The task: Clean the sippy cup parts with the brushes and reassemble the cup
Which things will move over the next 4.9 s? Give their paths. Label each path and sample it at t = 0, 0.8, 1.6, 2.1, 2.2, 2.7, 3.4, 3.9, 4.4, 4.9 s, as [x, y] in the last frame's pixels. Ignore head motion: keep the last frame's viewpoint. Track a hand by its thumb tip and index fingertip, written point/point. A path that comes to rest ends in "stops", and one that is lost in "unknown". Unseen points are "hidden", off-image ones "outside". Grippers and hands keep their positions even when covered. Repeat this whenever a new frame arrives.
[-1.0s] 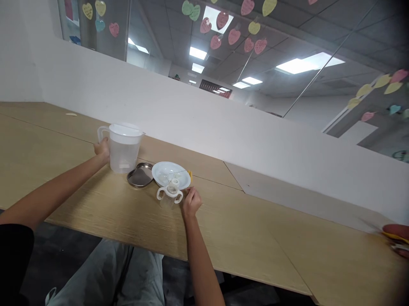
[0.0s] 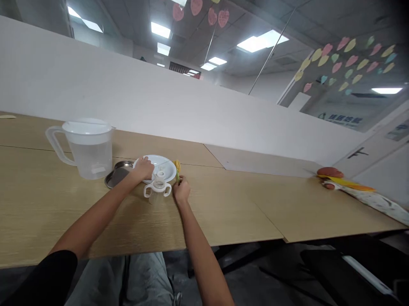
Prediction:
yellow sponge brush with green handle: [178, 174] [182, 168] [175, 162] [175, 162] [175, 162] [178, 161] [170, 164] stops
clear straw with white weighted end: hidden [154, 154] [167, 142] [165, 144] [165, 145] [170, 152] [162, 147] [172, 155] [172, 159] [165, 146]

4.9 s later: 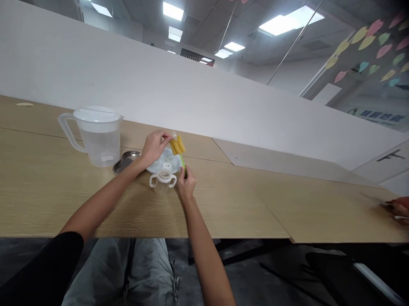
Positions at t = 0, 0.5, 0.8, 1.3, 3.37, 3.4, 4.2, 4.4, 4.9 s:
clear straw with white weighted end: [173, 137] [177, 142] [178, 145] [168, 134] hidden hidden hidden hidden hidden
clear plastic cap: hidden hidden hidden [153, 160] [153, 160] [153, 160] [159, 155] [164, 133] [180, 149]
left hand: [171, 137]/[170, 140] [177, 143]/[176, 145] [176, 145]/[175, 147] [168, 136]/[166, 138] unknown

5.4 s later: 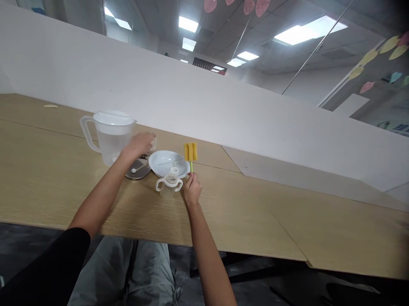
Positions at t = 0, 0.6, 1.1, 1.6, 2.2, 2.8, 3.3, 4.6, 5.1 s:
clear plastic cap: [152, 143] hidden hidden [143, 158] stops
clear silicone spout: [175, 162] [175, 162] [175, 162] [175, 162] hidden hidden [178, 143] hidden hidden
left hand: [151, 145]/[155, 138] [144, 159]/[146, 157] [165, 156]/[169, 155] [172, 173]/[173, 171] [174, 168]/[177, 168] [171, 163]/[172, 162] [177, 144]/[176, 138] [138, 165]/[139, 161] [148, 168]/[144, 168]

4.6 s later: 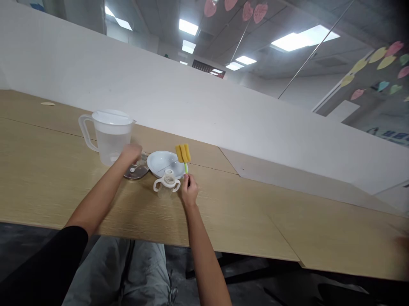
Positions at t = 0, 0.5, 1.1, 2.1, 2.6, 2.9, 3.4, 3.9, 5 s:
white screw ring: [169, 173] [169, 173] [169, 173] [175, 158] [181, 150] [171, 143] [135, 166] stops
left hand: [136, 165]/[137, 161] [147, 168]/[142, 168] [135, 171]/[137, 167] [175, 161]/[175, 160] [183, 155]/[181, 147] [170, 148]/[171, 142] [133, 170]/[136, 165] [148, 165]/[148, 159] [170, 189]/[179, 177]

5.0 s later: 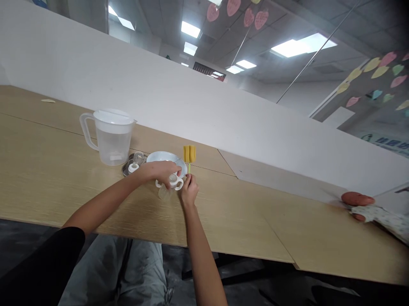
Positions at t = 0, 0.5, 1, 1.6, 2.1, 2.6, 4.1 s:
clear sippy cup with white handles: [169, 186] [170, 187] [170, 187] [169, 188] [180, 174] [170, 151] [172, 153]
yellow sponge brush with green handle: [190, 163] [188, 164] [188, 163] [190, 163] [191, 160] hidden [177, 164]
left hand: [169, 189]/[178, 177] [171, 189]/[179, 177] [172, 191]/[174, 182] [167, 194]/[173, 185] [184, 180]/[189, 168] [174, 155]/[179, 143] [171, 158]/[181, 158]

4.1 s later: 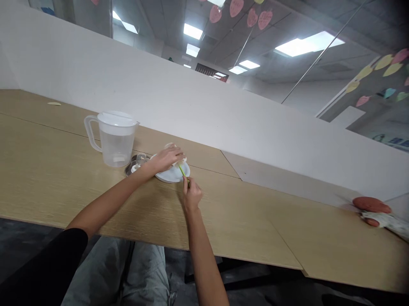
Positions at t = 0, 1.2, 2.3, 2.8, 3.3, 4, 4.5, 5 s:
clear sippy cup with white handles: [174, 155] [172, 150] [167, 189] stops
yellow sponge brush with green handle: [180, 166] [190, 178] stops
clear silicone spout: hidden hidden hidden hidden hidden hidden [152, 150] [177, 144]
left hand: [174, 160]/[184, 160] [179, 155]/[177, 135] [168, 193]/[176, 185] [159, 168]/[161, 162] unknown
right hand: [185, 178]/[186, 179] [196, 183]/[193, 186] [188, 184]/[188, 188] [188, 184]/[187, 189] [186, 184]/[185, 188] [187, 183]/[186, 188] [194, 171]/[191, 174] [172, 164]/[172, 166]

